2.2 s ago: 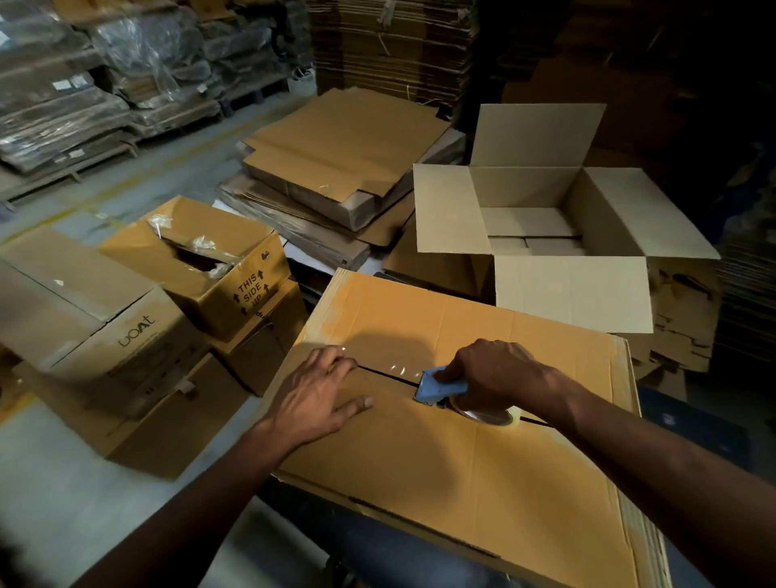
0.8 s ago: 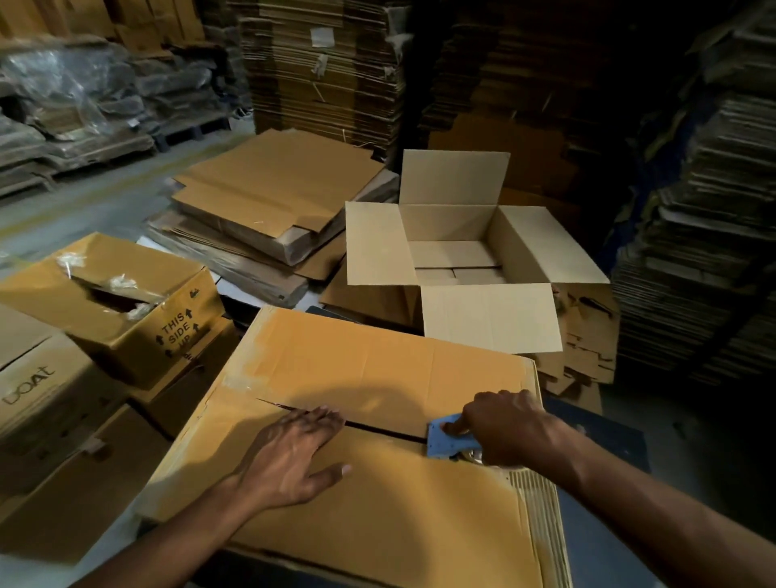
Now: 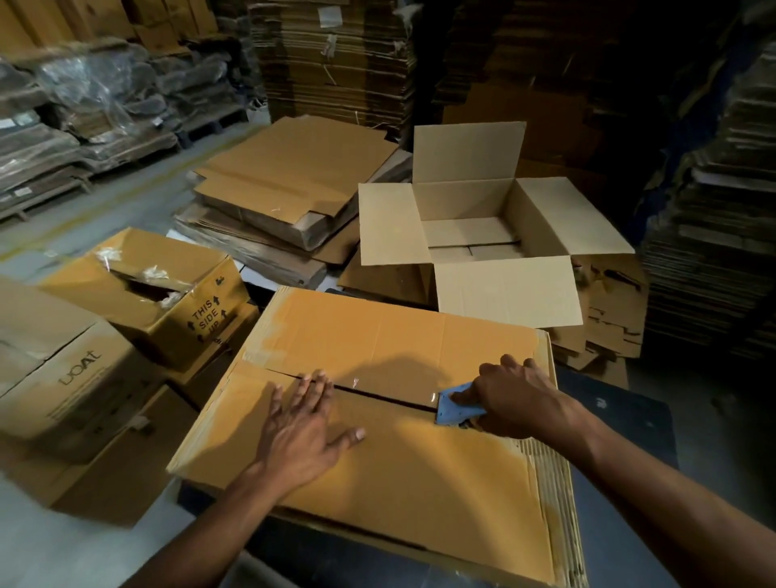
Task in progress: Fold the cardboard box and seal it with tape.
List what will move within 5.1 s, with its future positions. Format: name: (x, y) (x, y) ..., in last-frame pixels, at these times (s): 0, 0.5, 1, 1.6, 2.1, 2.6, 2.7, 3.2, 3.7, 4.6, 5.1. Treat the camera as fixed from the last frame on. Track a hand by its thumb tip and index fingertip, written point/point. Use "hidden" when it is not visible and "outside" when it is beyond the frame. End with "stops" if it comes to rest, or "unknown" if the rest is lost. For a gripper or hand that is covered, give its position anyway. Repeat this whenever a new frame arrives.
orange-brown cardboard box: (378, 410) (380, 413) (384, 413) (378, 412) (360, 413) (368, 409) (363, 407) (373, 411) (388, 415) (429, 420) (402, 416)
blue tape dispenser with clear tape roll: (470, 409) (490, 417) (582, 446) (563, 447) (546, 449) (570, 452) (573, 453) (636, 476) (573, 473) (605, 545) (606, 538)
left hand: (359, 423)/(325, 375) (450, 461)/(421, 394) (466, 474)/(428, 409) (534, 511)/(509, 423) (488, 508)/(476, 425) (564, 493)/(499, 414) (535, 481)/(499, 416) (533, 486)/(502, 421) (524, 507)/(522, 446) (561, 527)/(507, 430) (553, 526)/(503, 433)
right hand: (467, 412)/(448, 381) (496, 421)/(467, 387) (580, 448)/(544, 411) (561, 447)/(532, 411) (553, 450)/(534, 417) (570, 451)/(536, 416) (576, 456)/(537, 416) (644, 483)/(591, 436) (573, 464)/(558, 439) (583, 513)/(580, 488) (531, 433)/(509, 423)

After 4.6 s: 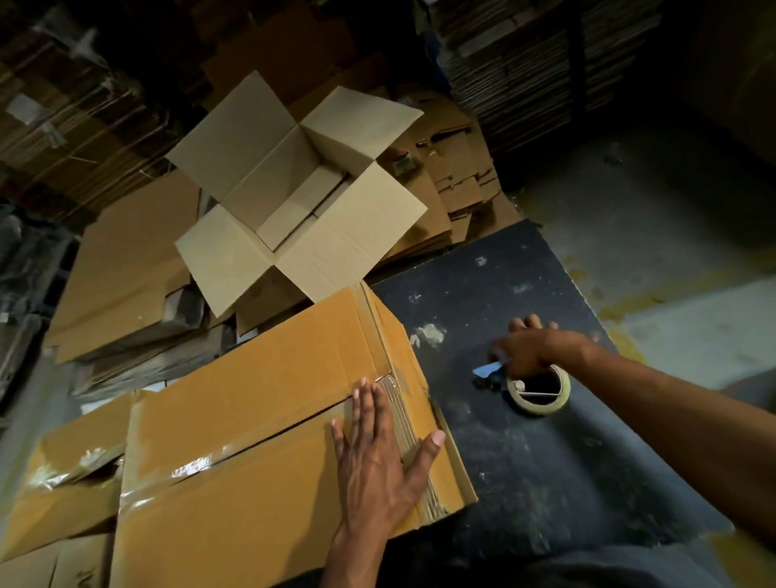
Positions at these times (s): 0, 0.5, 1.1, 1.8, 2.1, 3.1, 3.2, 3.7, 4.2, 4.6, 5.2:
orange-brown cardboard box: (273, 449) (272, 450) (266, 451) (249, 463) (254, 460) (204, 474) (186, 482) (146, 506) (152, 497) (183, 466) (244, 454)
left hand: (433, 435)/(370, 382) (427, 439)/(366, 387) (377, 450)/(341, 414) (362, 443)/(339, 408) (315, 470)/(299, 435) (163, 538)/(161, 491) (147, 538)/(143, 492) (91, 551)/(102, 518) (100, 534)/(132, 498) (119, 491)/(108, 467) (247, 453)/(229, 432)
right hand: (498, 374)/(492, 351) (399, 361)/(399, 355) (365, 375)/(393, 309) (356, 396)/(395, 314) (312, 457)/(303, 391) (131, 583)/(163, 493) (115, 575)/(137, 493) (81, 587)/(98, 514) (107, 576)/(114, 504) (108, 528)/(112, 465) (329, 346)/(338, 302)

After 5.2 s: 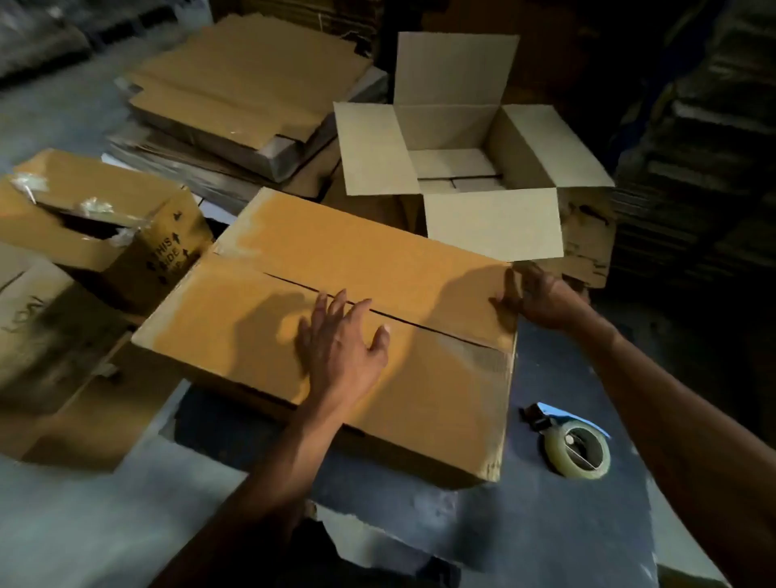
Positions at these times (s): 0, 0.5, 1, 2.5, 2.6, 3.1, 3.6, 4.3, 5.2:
orange-brown cardboard box: (346, 321) (358, 331) (397, 325) (393, 317) stops
blue tape dispenser with clear tape roll: (570, 441) (570, 441) (570, 441) (611, 485) (622, 495) (486, 489) (365, 476) (334, 465) (332, 460)
left hand: (386, 326)/(369, 297) (373, 385)/(332, 364) (350, 308)/(323, 280) (555, 477)/(538, 462) (561, 467)/(549, 468) (395, 448)/(423, 451) (228, 482)/(235, 481) (241, 486)/(248, 486) (225, 487)/(235, 488)
right hand: (492, 299)/(510, 272) (512, 311)/(526, 305) (509, 400)/(543, 417) (618, 480)/(626, 463) (627, 501)/(627, 460) (477, 524)/(475, 406) (381, 502)/(332, 452) (352, 460)/(298, 439) (363, 454)/(296, 436)

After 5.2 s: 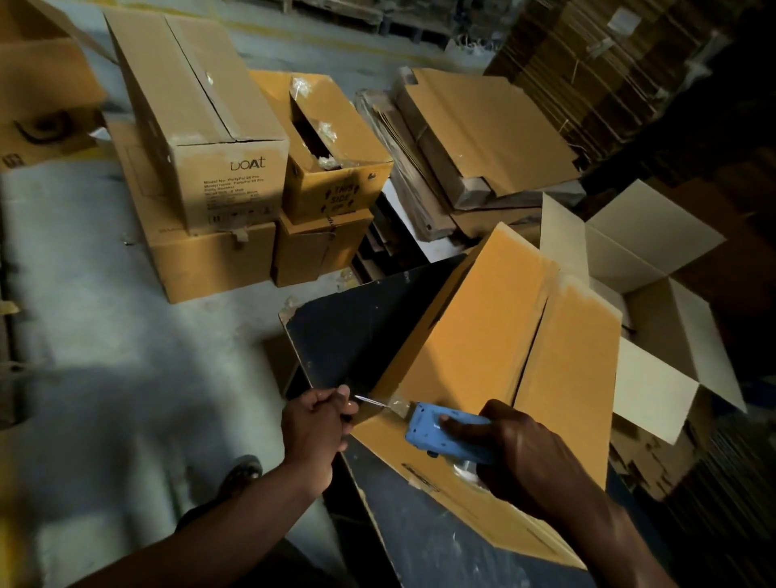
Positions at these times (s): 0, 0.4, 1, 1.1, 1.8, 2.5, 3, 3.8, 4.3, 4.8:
blue tape dispenser with clear tape roll: (453, 439) (459, 441) (449, 436) (449, 435) (448, 433) (462, 446) (536, 507) (611, 569) (629, 587) outside
left hand: (342, 391)/(347, 397) (350, 377)/(355, 385) (366, 420)/(371, 425) (365, 423)/(372, 428) (370, 445)/(390, 389) (392, 418)/(406, 396) (402, 418)/(415, 397) (473, 502)/(489, 461) (500, 500)/(521, 487) (489, 491)/(524, 489)
right hand: (472, 454)/(440, 400) (478, 465)/(446, 405) (460, 452)/(432, 410) (459, 450)/(434, 420) (456, 451)/(430, 398) (488, 465)/(449, 419) (560, 535)/(516, 472) (615, 584)/(579, 523) outside/(582, 531) outside/(618, 554)

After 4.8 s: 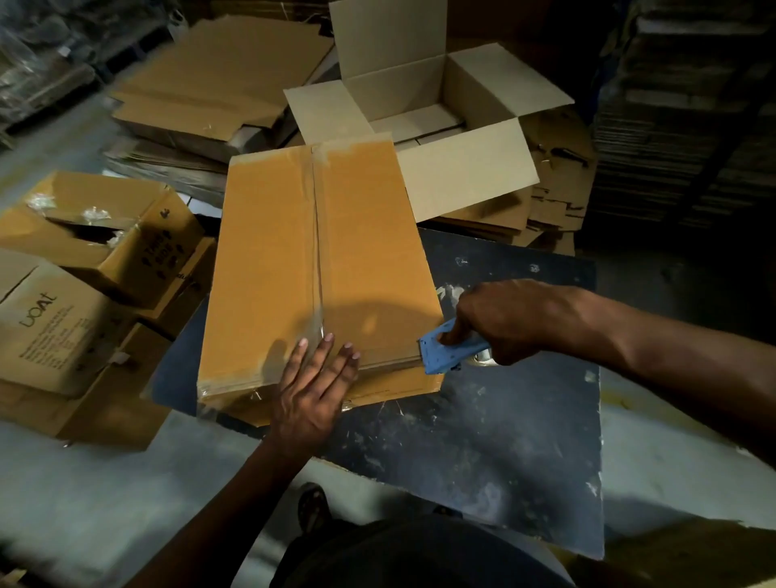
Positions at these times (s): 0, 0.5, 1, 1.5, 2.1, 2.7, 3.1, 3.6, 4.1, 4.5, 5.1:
orange-brown cardboard box: (319, 273) (320, 277) (323, 281) (343, 277) (353, 281) (376, 282) (360, 282) (318, 278) (316, 272) (337, 277) (345, 274)
blue tape dispenser with clear tape roll: (457, 348) (467, 347) (540, 349) (495, 365) (515, 396) (540, 392) (537, 384) (549, 381) stops
left hand: (336, 374)/(350, 349) (401, 364)/(414, 348) (400, 362)/(414, 351) (456, 387)/(450, 342) (454, 386)/(448, 348) (472, 382)/(458, 351) (486, 353)/(468, 347) (462, 333)/(454, 339) (456, 332)/(448, 339) stops
right hand: (482, 344)/(433, 329) (504, 343)/(446, 332) (572, 348)/(517, 330) (505, 359)/(491, 349) (517, 388)/(512, 375) (542, 387)/(525, 373) (547, 369)/(538, 363) (441, 393)/(478, 347) (379, 393)/(437, 366) (391, 376)/(446, 364) (451, 352)/(457, 349)

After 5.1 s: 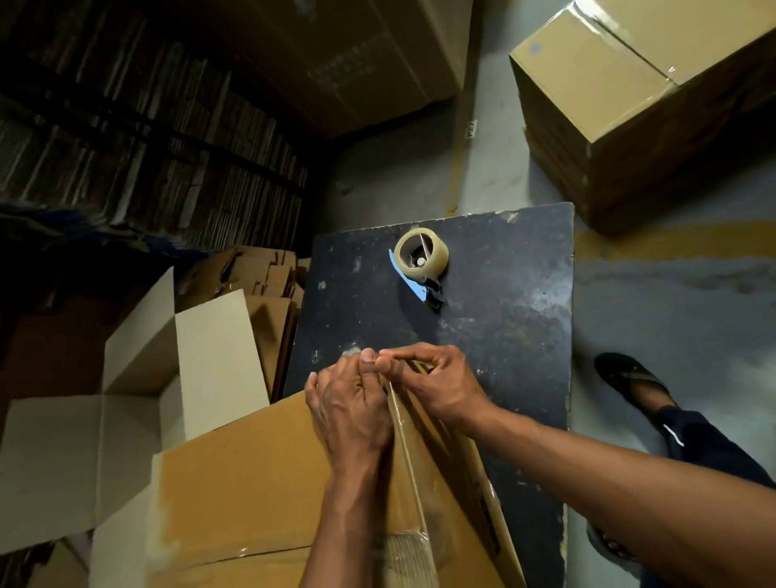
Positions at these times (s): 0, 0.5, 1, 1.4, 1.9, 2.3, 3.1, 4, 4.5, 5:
orange-brown cardboard box: (315, 509) (317, 514) (310, 515) (317, 517) (311, 537) (300, 571) (305, 586) outside outside (302, 584)
left hand: (363, 356)/(376, 360) (356, 347)/(372, 363) (346, 340)/(356, 348) (345, 340)/(356, 350) (344, 341)/(358, 347) (344, 414)/(330, 391) outside outside outside outside
right hand: (381, 360)/(380, 353) (383, 340)/(373, 357) (377, 355)/(372, 336) (388, 379)/(400, 333) (393, 456)/(406, 363) (405, 514)/(408, 376) outside/(403, 458) outside outside outside

